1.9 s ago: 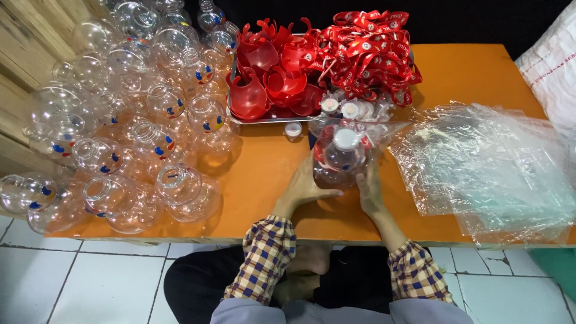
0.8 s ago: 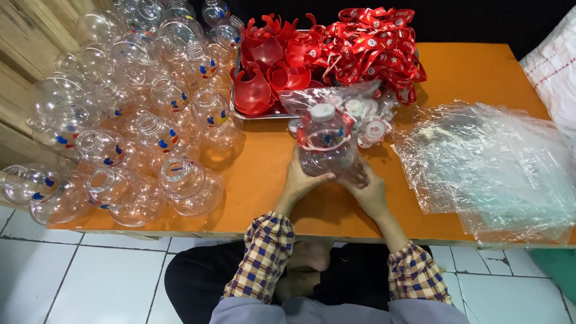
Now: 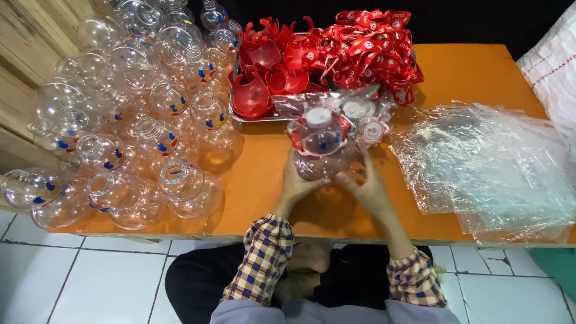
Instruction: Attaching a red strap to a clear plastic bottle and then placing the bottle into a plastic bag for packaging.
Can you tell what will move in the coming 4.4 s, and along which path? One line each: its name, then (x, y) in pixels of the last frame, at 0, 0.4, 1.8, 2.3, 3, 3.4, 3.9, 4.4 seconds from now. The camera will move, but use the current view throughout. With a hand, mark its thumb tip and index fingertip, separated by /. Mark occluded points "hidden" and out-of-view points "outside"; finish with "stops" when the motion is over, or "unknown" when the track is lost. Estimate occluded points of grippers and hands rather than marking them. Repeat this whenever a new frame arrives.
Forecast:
bagged clear bottle with red strap and white cap: (322, 146) (331, 153) (378, 116) (481, 29) (455, 67) (444, 75) stops
left hand: (331, 180)/(301, 139) (338, 188)/(308, 139) (352, 167)/(326, 112) (303, 111)/(279, 95) (309, 125)/(294, 105) (310, 125)/(296, 105) stops
right hand: (332, 178)/(358, 146) (317, 175)/(358, 142) (347, 137)/(391, 109) (446, 43)/(509, 26) (430, 84)/(469, 67) (422, 93)/(462, 86) (428, 104)/(458, 97) (415, 106)/(440, 101)

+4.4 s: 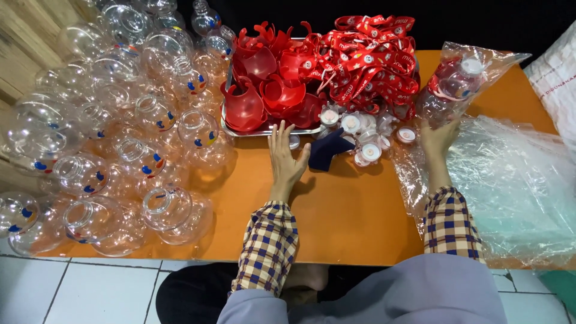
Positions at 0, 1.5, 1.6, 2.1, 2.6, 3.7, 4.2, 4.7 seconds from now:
clear bottle with printed face: (204, 140) (205, 136) (206, 136) (230, 146) (265, 158) (274, 156) stops
dark blue cloth: (328, 148) (328, 148) (328, 148) (328, 148) (325, 150) (335, 183) (332, 183) (330, 192)
left hand: (310, 145)/(294, 125) (234, 140)/(191, 150) (233, 141)/(192, 150) (256, 150)/(215, 159) (290, 167)/(246, 164) (332, 195)/(327, 175) (325, 197)/(324, 176) (321, 184)/(324, 179)
right hand: (419, 121)/(446, 116) (354, 163)/(366, 154) (355, 163)/(366, 154) (359, 162)/(370, 153) (331, 156)/(338, 135) (330, 184)/(336, 163) (333, 181)/(334, 174) (337, 178)/(337, 169)

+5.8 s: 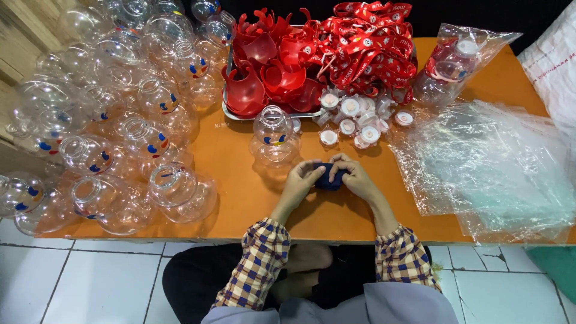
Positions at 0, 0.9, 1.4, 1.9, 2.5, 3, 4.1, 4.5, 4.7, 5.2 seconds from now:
clear bottle with printed face: (275, 139) (275, 139) (310, 153) (309, 154) (308, 160) (306, 157) (298, 146) (298, 145) (305, 151) (309, 155)
dark blue cloth: (328, 176) (368, 145) (337, 159) (339, 161) (331, 170) (335, 162) (328, 154) (320, 158) (331, 149) (332, 150)
left hand: (324, 170)/(321, 160) (283, 148)/(241, 130) (324, 175)/(296, 143) (319, 173)/(297, 142) (323, 181)/(306, 155) (315, 176)/(300, 154) (287, 140)/(295, 143) (294, 143)/(301, 144) (303, 151)/(302, 146) (319, 164)/(308, 153)
right hand: (344, 178)/(328, 180) (361, 150)/(364, 145) (338, 162)/(333, 148) (341, 163)/(332, 149) (328, 188)/(328, 158) (341, 174)/(338, 159) (316, 183)/(328, 150) (313, 187)/(319, 157) (322, 176)/(333, 141) (334, 163)/(327, 145)

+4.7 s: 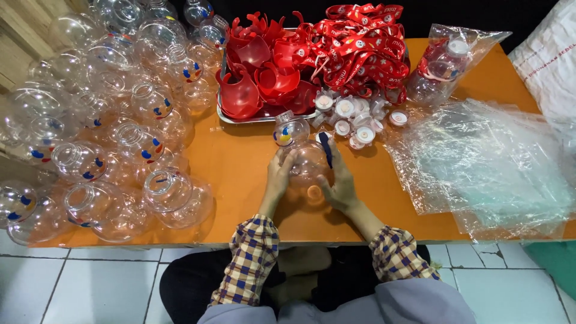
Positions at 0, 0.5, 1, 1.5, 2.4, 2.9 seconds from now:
dark blue cloth: (326, 150) (327, 151) (322, 173) (314, 174) (334, 156) (317, 175)
left hand: (298, 153)/(297, 148) (314, 166)/(303, 155) (311, 163)/(302, 153) (305, 160)/(300, 152) (304, 166)/(290, 142) (311, 170)/(296, 157)
right hand: (318, 177)/(328, 143) (330, 164)/(322, 146) (317, 189)/(315, 170) (302, 196)/(300, 179) (336, 166)/(335, 148) (312, 188)/(310, 170)

